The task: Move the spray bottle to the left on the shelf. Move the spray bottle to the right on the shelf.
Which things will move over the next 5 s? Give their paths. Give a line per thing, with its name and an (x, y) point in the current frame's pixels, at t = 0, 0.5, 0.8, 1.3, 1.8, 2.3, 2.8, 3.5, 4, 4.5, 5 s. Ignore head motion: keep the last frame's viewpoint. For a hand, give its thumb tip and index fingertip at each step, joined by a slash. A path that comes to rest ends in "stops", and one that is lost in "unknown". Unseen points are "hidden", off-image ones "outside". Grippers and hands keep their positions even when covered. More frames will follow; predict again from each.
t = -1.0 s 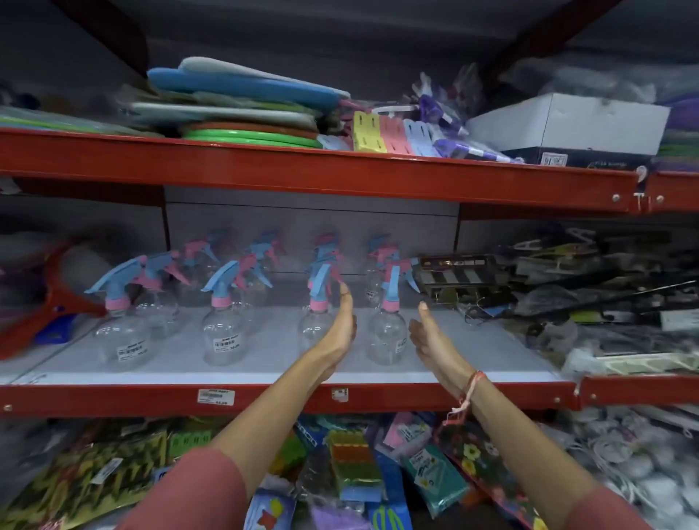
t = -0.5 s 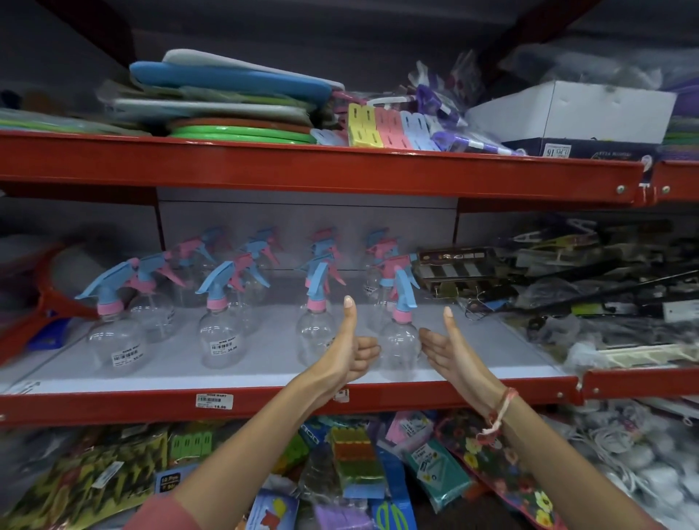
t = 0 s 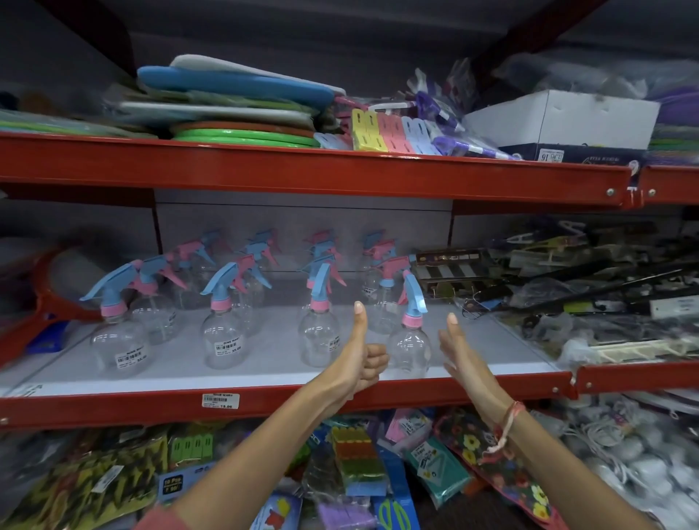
clear spray bottle with blue and pink head: (319, 323) (319, 323) (316, 327) (317, 342) stops
clear spray bottle with blue and pink head: (224, 325) (224, 325) (224, 325) (224, 325) (224, 325) (224, 325) (216, 343) stops
clear spray bottle with blue and pink head: (118, 331) (118, 331) (118, 331) (118, 331) (118, 331) (118, 331) (118, 331) (118, 331) (93, 347) (105, 348) (102, 347)
left hand: (364, 303)/(400, 350) (263, 293)/(287, 315) (262, 289)/(307, 332) (245, 303)/(288, 349) (154, 301)/(208, 321) (147, 292)/(188, 325) (115, 309)/(182, 350) outside/(85, 329) outside/(15, 356) outside/(76, 357) outside/(70, 354)
right hand: (449, 319)/(432, 329) (357, 298)/(353, 309) (353, 300)/(338, 321) (360, 313)/(342, 337) (303, 308)/(278, 320) (245, 298)/(245, 316) (241, 315)/(243, 339) (105, 297)/(140, 302) (99, 315)/(125, 318) (115, 300)/(133, 306) (102, 316)/(129, 312)

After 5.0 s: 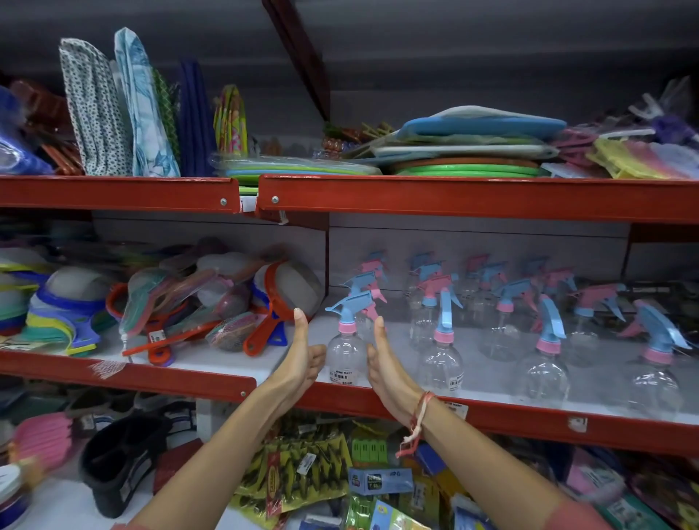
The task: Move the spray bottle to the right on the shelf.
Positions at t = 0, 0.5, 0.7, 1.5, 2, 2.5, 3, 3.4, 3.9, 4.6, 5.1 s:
left hand: (299, 311)/(323, 349) (350, 320)/(382, 337) (402, 329)/(414, 359) (401, 321)/(414, 356) (431, 331)/(448, 340) (529, 349)/(529, 382) (525, 329)/(508, 359) (530, 333)/(511, 359) (602, 352)/(623, 368) (636, 337)/(615, 372) (667, 346)/(629, 355)
right hand: (380, 320)/(372, 319) (482, 328)/(445, 336) (488, 318)/(462, 324) (501, 335)/(475, 344) (574, 341)/(514, 347) (593, 327)/(559, 340) (606, 341)/(558, 351) (608, 343)/(561, 362) outside outside/(654, 367) outside/(683, 372)

